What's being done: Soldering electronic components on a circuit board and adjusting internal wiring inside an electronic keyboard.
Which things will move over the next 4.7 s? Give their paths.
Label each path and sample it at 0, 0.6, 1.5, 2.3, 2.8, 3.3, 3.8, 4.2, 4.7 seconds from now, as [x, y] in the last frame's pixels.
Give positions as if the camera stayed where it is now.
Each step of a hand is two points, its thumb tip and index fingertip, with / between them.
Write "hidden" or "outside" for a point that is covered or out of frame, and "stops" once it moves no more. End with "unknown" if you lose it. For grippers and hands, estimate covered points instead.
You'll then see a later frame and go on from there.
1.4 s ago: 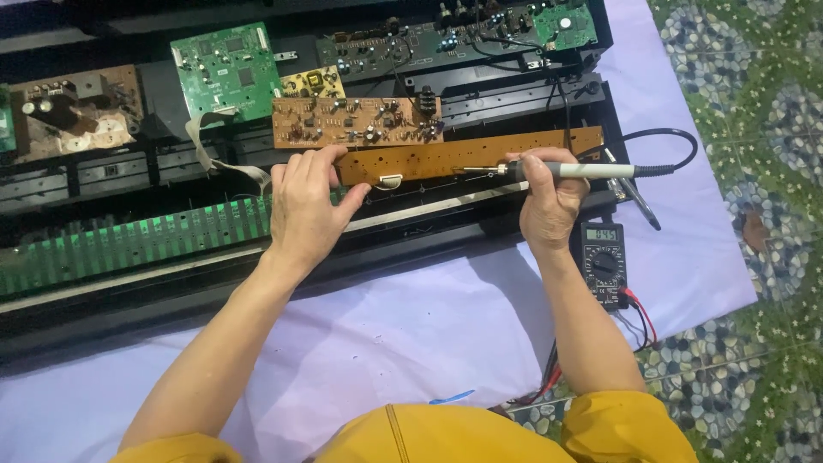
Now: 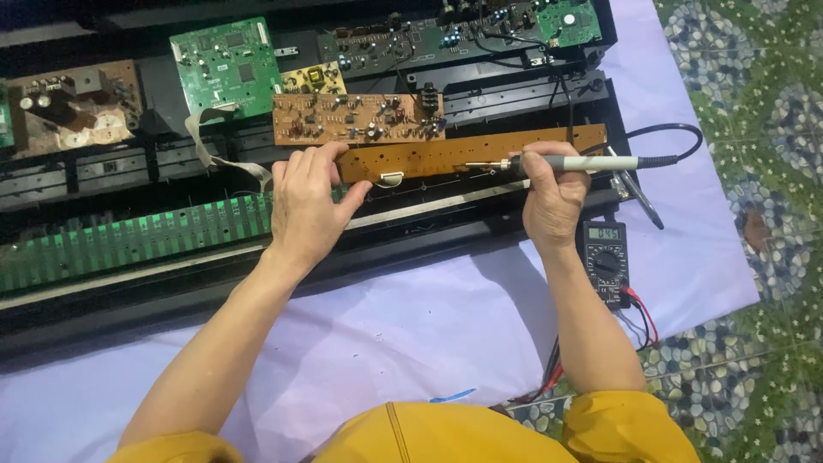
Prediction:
right hand: [529, 148]/[531, 149] [511, 158]/[515, 159] [546, 150]/[541, 155] [533, 152]/[530, 152] [529, 151]/[527, 152] stops

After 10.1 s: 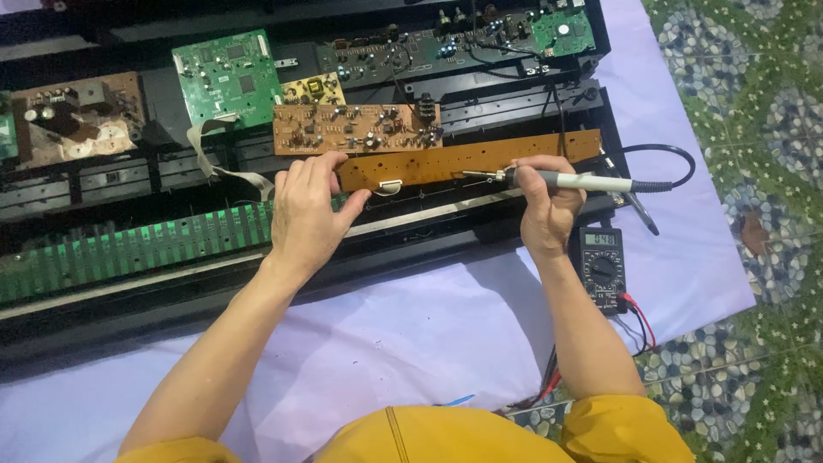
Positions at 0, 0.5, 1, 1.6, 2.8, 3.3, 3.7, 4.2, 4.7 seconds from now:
grey and white soldering iron: [567, 180] [579, 178] [628, 171] [658, 154] [704, 181] [659, 218] [668, 222] [659, 196] [666, 193]
long narrow circuit board, green with brown back: [468, 158] [468, 160] [463, 174] [465, 196] [469, 203] [470, 201] [471, 200] [471, 200] [479, 200]
left hand: [366, 195]/[343, 161] [366, 195]/[344, 161] [360, 189]/[346, 178] [381, 217]/[354, 209] [383, 228]/[377, 192] [384, 225]/[376, 191] [385, 225]/[377, 192] stops
right hand: [521, 162]/[521, 164] [538, 158]/[531, 161] [625, 149]/[583, 166] [617, 164]/[624, 148] [715, 160]/[702, 172] [649, 211]/[665, 192] [654, 212]/[681, 201] [666, 171]/[686, 170] [708, 173]/[723, 166]

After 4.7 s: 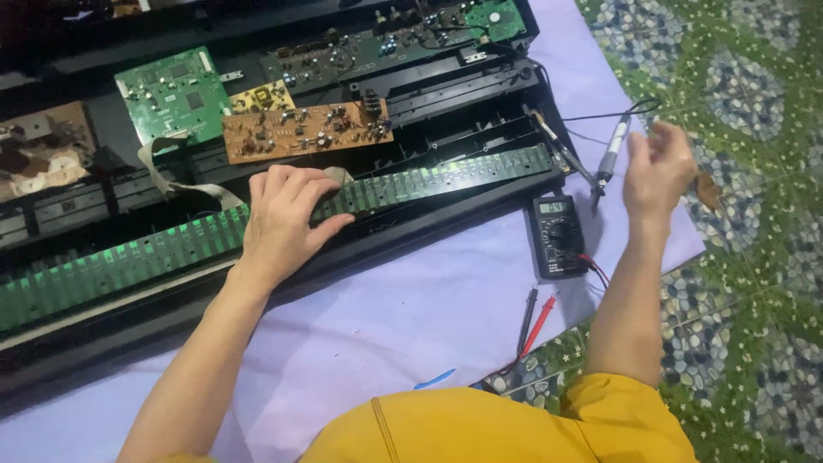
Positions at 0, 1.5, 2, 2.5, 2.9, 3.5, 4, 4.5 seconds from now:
long narrow circuit board, green with brown back: [432, 181] [414, 164] [408, 166] [412, 167] [412, 162] [419, 162] [429, 162] [413, 163]
left hand: [353, 218]/[332, 186] [340, 217]/[320, 182] [338, 215]/[325, 184] [338, 215]/[326, 184] [338, 210]/[326, 177] [336, 213]/[325, 180] [293, 192]/[287, 161] [308, 232]/[288, 182]
right hand: [638, 132]/[650, 124] [479, 160]/[472, 128] [471, 154]/[466, 132] [470, 159]/[468, 131] [468, 154]/[470, 125] [495, 139]/[500, 116] [508, 131]/[516, 112] [463, 164]/[460, 126]

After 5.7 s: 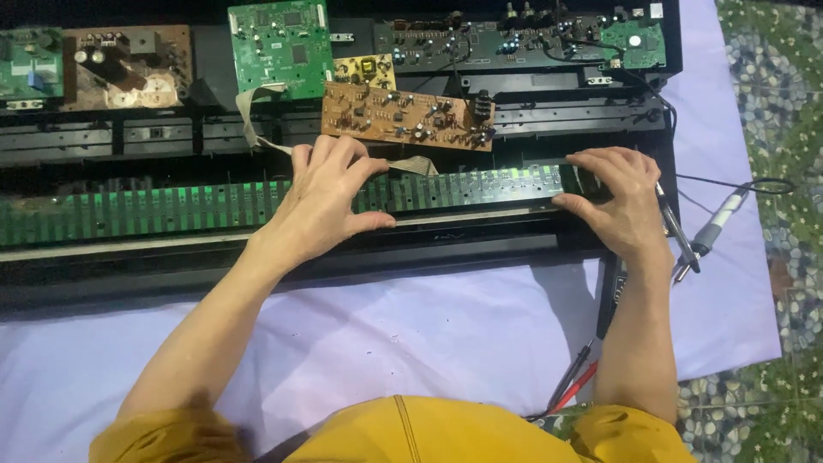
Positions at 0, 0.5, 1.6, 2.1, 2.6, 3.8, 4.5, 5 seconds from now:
left hand: [390, 227]/[383, 169] [317, 148]/[310, 126] [360, 225]/[356, 179] [363, 226]/[358, 182] [361, 224]/[358, 178] [374, 225]/[376, 177] [376, 228]/[377, 179] [385, 221]/[382, 177]
right hand: [552, 195]/[570, 159] [571, 179]/[583, 157] [434, 209]/[429, 186] [431, 208]/[426, 191] [434, 207]/[428, 194] [430, 208]/[412, 196] [426, 205]/[417, 188] [458, 175]/[455, 160]

